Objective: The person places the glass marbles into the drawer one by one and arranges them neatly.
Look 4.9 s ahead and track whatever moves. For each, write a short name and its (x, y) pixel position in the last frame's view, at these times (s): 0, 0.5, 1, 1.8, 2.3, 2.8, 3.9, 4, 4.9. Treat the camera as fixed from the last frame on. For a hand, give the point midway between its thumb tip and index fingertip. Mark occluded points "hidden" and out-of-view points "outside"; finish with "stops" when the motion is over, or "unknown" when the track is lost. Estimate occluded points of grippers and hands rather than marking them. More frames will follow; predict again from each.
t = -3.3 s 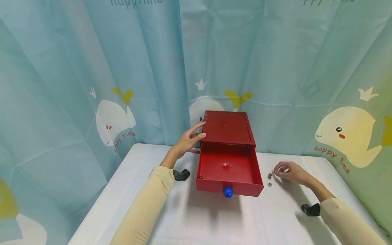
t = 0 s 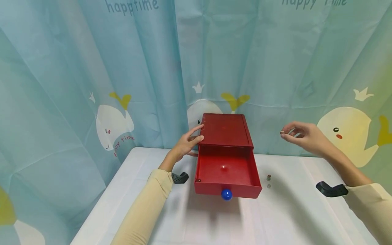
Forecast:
small dark glass marble: (282, 133) (282, 130) (277, 128) (255, 130) (238, 132) (222, 137) (212, 145) (212, 145) (203, 178)
right hand: (283, 136) (283, 134) (279, 133) (258, 134) (241, 136) (224, 140) (214, 148) stops

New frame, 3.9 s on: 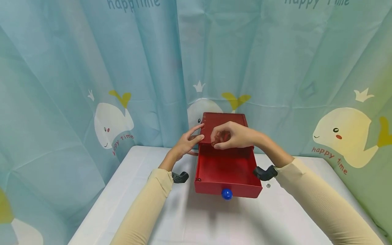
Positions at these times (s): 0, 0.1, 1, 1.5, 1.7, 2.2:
small dark glass marble: (213, 144) (213, 144) (204, 177) hidden hidden hidden
right hand: (214, 147) (214, 147) (213, 145) (220, 144) (224, 142) (235, 141)

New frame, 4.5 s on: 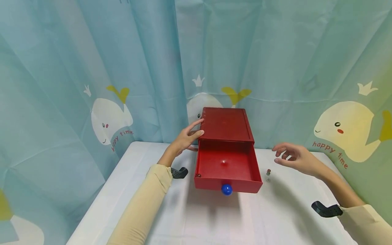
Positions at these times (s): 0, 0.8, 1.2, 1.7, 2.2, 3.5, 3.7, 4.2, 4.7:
right hand: (275, 158) (273, 172) (270, 179) (269, 181) stops

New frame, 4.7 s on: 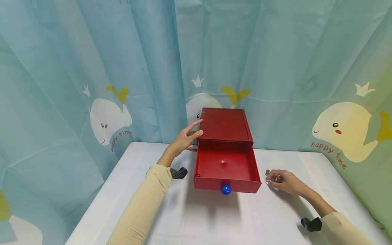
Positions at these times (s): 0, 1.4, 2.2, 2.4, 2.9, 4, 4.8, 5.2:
pale clear glass marble: (268, 181) (272, 175) (277, 163) (279, 156) (283, 146) (280, 127) (253, 129) (237, 132)
right hand: (269, 184) (273, 177) (278, 166) (281, 160) (284, 150) (282, 130) (256, 131) (239, 135)

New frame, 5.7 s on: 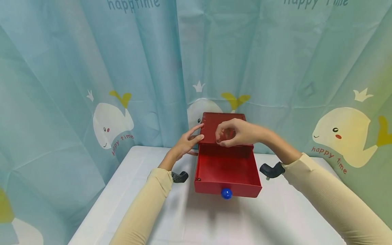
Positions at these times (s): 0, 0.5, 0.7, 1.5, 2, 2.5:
pale clear glass marble: (218, 142) (210, 147) (210, 147) (209, 148) (204, 178) hidden
right hand: (220, 144) (212, 149) (211, 149) (210, 149) (209, 147) (218, 144)

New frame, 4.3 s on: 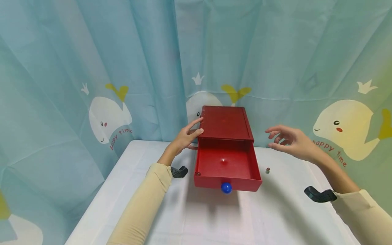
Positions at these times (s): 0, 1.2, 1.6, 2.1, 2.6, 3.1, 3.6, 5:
amber glass marble: (268, 169) (268, 169) (268, 169) (268, 169) (269, 170) (269, 170) (269, 169) (279, 155)
right hand: (268, 141) (271, 161) (271, 164) (268, 168) (268, 171) (269, 171) (269, 172) (279, 159)

